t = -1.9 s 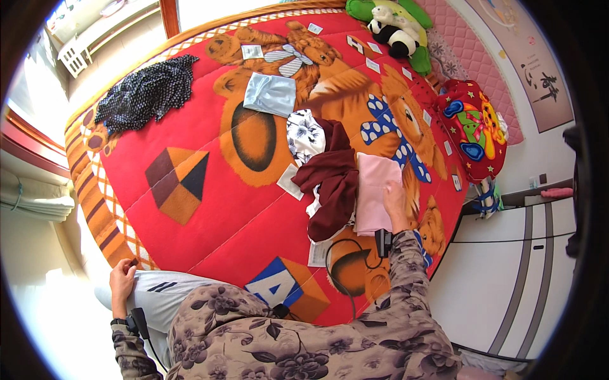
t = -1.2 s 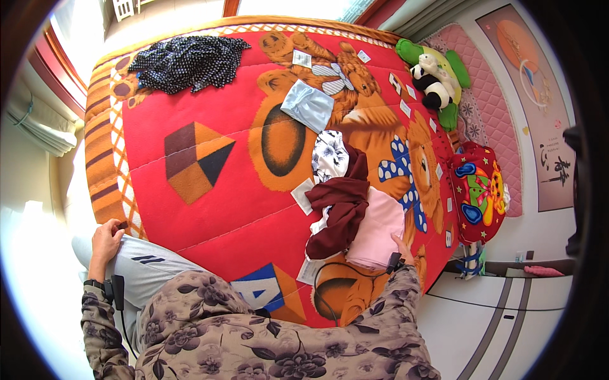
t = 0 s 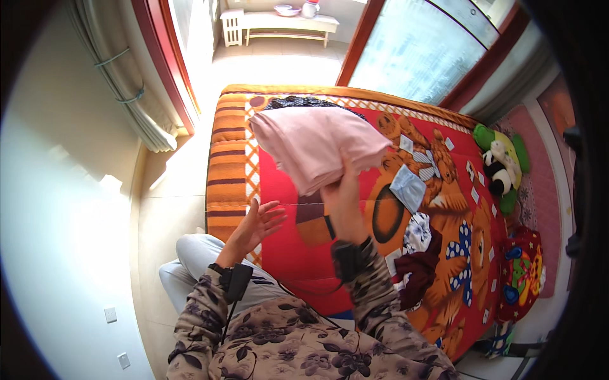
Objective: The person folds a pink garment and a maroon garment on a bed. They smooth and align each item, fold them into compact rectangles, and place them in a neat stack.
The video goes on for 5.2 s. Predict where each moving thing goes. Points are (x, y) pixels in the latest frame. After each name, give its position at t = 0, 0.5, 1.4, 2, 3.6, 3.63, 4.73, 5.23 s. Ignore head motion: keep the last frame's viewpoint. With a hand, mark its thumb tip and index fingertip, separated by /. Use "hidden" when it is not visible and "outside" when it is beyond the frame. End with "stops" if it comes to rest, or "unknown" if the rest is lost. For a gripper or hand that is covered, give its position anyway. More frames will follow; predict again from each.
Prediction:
pink satin garment: (316, 144) (284, 198) (325, 230) (312, 224) (274, 205) (273, 206) (272, 196) (272, 196)
white knit garment with yellow stripes: hidden hidden (300, 215) (294, 196) (267, 171) (266, 170) hidden hidden
left hand: (251, 199)/(279, 204) (253, 210)/(256, 207) (296, 260)/(292, 239) (285, 240)/(282, 232) (240, 186)/(235, 173) (240, 187)/(236, 175) (262, 187)/(256, 169) (265, 210)/(258, 186)
right hand: (342, 152)/(336, 143) (308, 212)/(303, 211) (345, 238)/(341, 236) (345, 232)/(342, 230) (299, 177)/(299, 169) (300, 178)/(300, 170) (286, 187)/(292, 167) (275, 206)/(280, 183)

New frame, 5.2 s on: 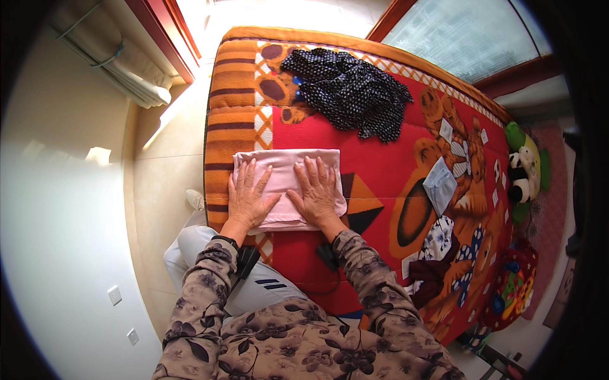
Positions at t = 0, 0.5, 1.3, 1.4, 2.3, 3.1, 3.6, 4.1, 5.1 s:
pink satin garment: (287, 188) (287, 188) (287, 188) (293, 189) (289, 196) (288, 186) (288, 184) (299, 152) (238, 292)
left hand: (278, 196)/(270, 167) (253, 200)/(240, 174) (258, 218)/(250, 197) (259, 222)/(259, 203) (243, 218)/(248, 212) (247, 212)/(248, 206) (257, 208)/(256, 203) (246, 172)/(250, 168) (180, 315)/(183, 309)
right hand: (290, 192)/(298, 165) (315, 186)/(325, 162) (344, 204)/(352, 189) (344, 204)/(349, 187) (341, 216)/(341, 210) (339, 201)/(338, 195) (338, 189)/(337, 184) (372, 158)/(369, 152) (279, 288)/(278, 282)

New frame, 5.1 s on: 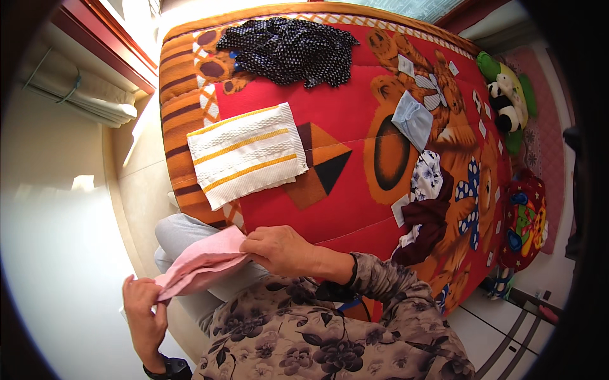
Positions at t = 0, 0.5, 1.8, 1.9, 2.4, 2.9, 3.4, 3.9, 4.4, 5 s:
pink satin garment: (203, 263) (221, 267) (218, 268) (217, 269) (209, 273) (201, 267) (221, 105) (248, 141) (249, 155) (247, 154)
white knit garment with yellow stripes: (247, 154) (247, 154) (225, 167) (201, 195) (201, 195) (201, 195) (201, 195) (201, 195) hidden hidden
left hand: (158, 300)/(159, 292) (189, 317)/(191, 312) (190, 318)/(192, 312) (191, 318)/(192, 312) (188, 317)/(189, 311) (167, 303)/(164, 297) (165, 157)/(166, 151) (223, 184)/(223, 180) (230, 198)/(226, 193) (239, 157)/(219, 136)
right hand: (250, 254)/(247, 248) (293, 175)/(284, 174) (287, 185)/(287, 179) (281, 201)/(280, 195) (268, 289)/(244, 256) (261, 264)/(254, 256) (306, 120)/(301, 113) (300, 164)/(295, 160) (293, 173)/(289, 160) (270, 144)/(281, 117)

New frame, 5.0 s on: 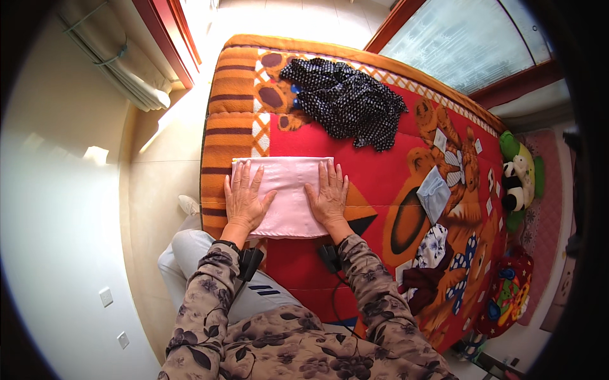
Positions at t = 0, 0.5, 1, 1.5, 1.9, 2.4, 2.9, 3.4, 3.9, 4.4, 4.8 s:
left hand: (274, 193)/(260, 166) (269, 195)/(252, 167) (283, 184)/(271, 155) (283, 203)/(274, 177) (280, 198)/(274, 174) (280, 192)/(269, 163) (272, 199)/(261, 171) (275, 191)/(266, 163) (284, 208)/(276, 179) (284, 208)/(275, 178) (271, 189)/(259, 160)
right hand: (305, 187)/(322, 164) (306, 189)/(322, 166) (295, 189)/(310, 162) (277, 206)/(280, 182) (276, 204)/(280, 179) (304, 183)/(317, 160) (302, 192)/(315, 166) (302, 185)/(315, 161) (289, 209)/(298, 182) stops

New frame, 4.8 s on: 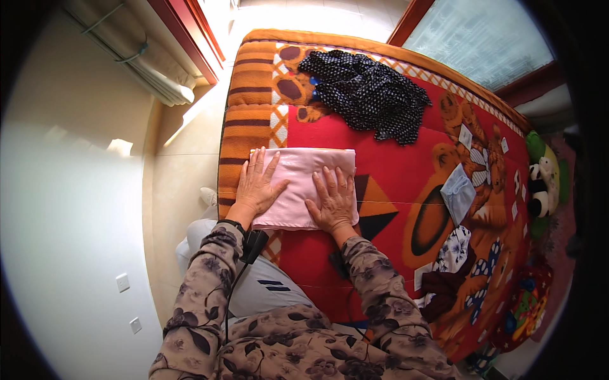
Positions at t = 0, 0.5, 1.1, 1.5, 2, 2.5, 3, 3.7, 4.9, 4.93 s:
left hand: (289, 182)/(278, 152) (310, 188)/(294, 155) (308, 194)/(294, 162) (308, 196)/(294, 162) (298, 191)/(284, 160) (297, 202)/(284, 167) (285, 206)/(278, 174) (282, 227)/(273, 177) (295, 204)/(287, 169) (295, 203)/(288, 168)
right hand: (308, 201)/(316, 175) (310, 199)/(318, 173) (309, 199)/(320, 170) (324, 174)/(338, 149) unknown

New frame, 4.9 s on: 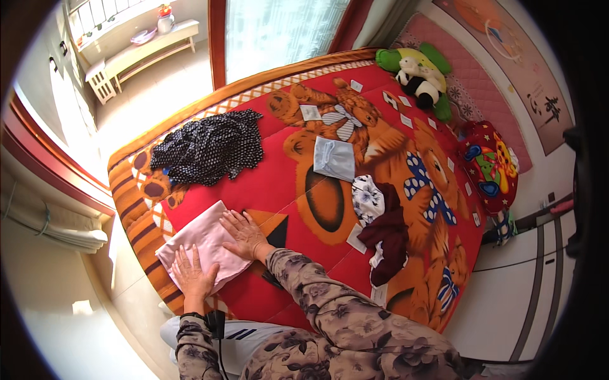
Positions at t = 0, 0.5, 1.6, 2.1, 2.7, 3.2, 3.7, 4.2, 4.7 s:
maroon garment: (386, 235) (386, 235) (386, 231) (424, 218) outside outside outside (218, 343) (219, 332)
white floral garment: (367, 199) (367, 199) (367, 199) (382, 216) (387, 230) stops
left hand: (216, 267)/(192, 247) (222, 278)/(201, 257) (218, 278)/(199, 256) (198, 299)/(207, 292) (212, 314)/(210, 295) (179, 351)/(172, 329) outside outside outside
right hand: (224, 244)/(223, 218) (283, 199)/(296, 179) (399, 227)/(404, 231) (442, 193)/(447, 190) (542, 176)/(543, 151) (176, 339)/(143, 355) (242, 249)/(229, 251) (242, 206)/(248, 213) (226, 224)/(226, 225)

